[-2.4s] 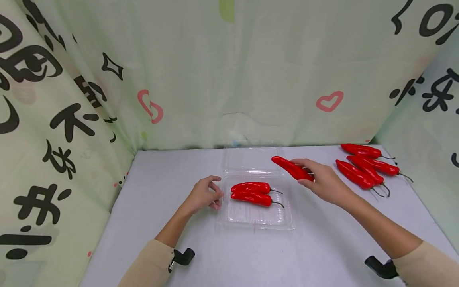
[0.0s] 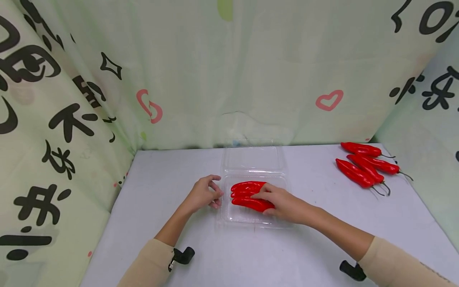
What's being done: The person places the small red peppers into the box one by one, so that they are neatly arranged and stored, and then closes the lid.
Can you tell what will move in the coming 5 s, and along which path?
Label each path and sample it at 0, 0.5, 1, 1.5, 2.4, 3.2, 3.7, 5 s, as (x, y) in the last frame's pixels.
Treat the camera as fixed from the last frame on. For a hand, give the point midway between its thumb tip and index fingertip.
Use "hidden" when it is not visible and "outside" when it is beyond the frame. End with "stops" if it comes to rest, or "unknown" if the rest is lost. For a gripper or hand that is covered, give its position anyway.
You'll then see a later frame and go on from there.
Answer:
right hand: (266, 205) (266, 207) (267, 207) (267, 209) (267, 210) (268, 209) (268, 209) (313, 179)

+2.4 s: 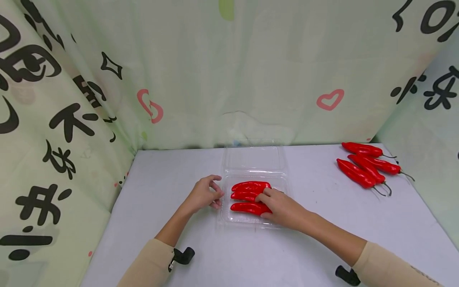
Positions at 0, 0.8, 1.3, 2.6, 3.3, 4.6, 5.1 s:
right hand: (268, 210) (268, 209) (268, 209) (314, 179) (351, 172) (362, 174) (361, 176)

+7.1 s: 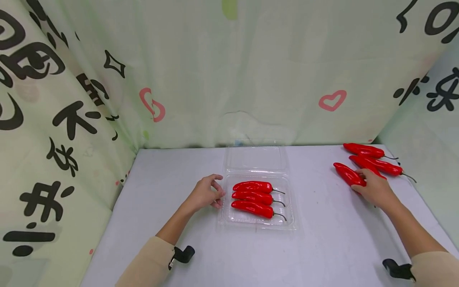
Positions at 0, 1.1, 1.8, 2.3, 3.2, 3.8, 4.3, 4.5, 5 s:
red chili pepper: hidden (340, 171) (312, 175) (294, 181) (268, 186) (252, 200) (249, 209) (248, 211) (247, 214)

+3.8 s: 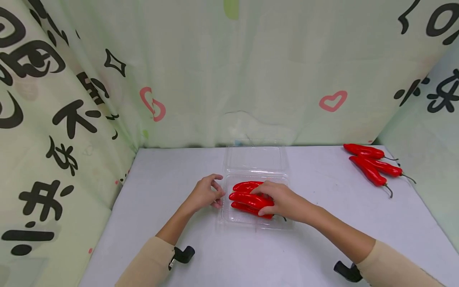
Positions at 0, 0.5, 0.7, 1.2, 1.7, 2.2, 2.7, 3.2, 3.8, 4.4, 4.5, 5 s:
red chili pepper: (252, 200) (249, 209) (248, 211) (247, 214) stops
right hand: (263, 203) (260, 212) (260, 213) (257, 215) (259, 213) (265, 216) (265, 218) (270, 216) stops

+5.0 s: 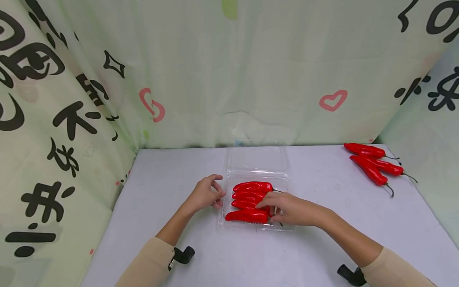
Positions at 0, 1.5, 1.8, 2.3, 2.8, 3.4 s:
right hand: (272, 215) (289, 195) (300, 187) (324, 180) (342, 175) (368, 165)

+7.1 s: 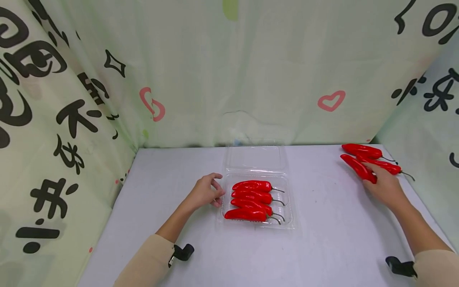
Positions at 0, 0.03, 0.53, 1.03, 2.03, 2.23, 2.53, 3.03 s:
red chili pepper: (359, 168) (359, 168) (345, 166) (327, 164) (290, 169) (283, 171) (275, 173) (265, 176)
right hand: (370, 173) (369, 173) (355, 172) (337, 169) (303, 173) (296, 174) (290, 176) (280, 178)

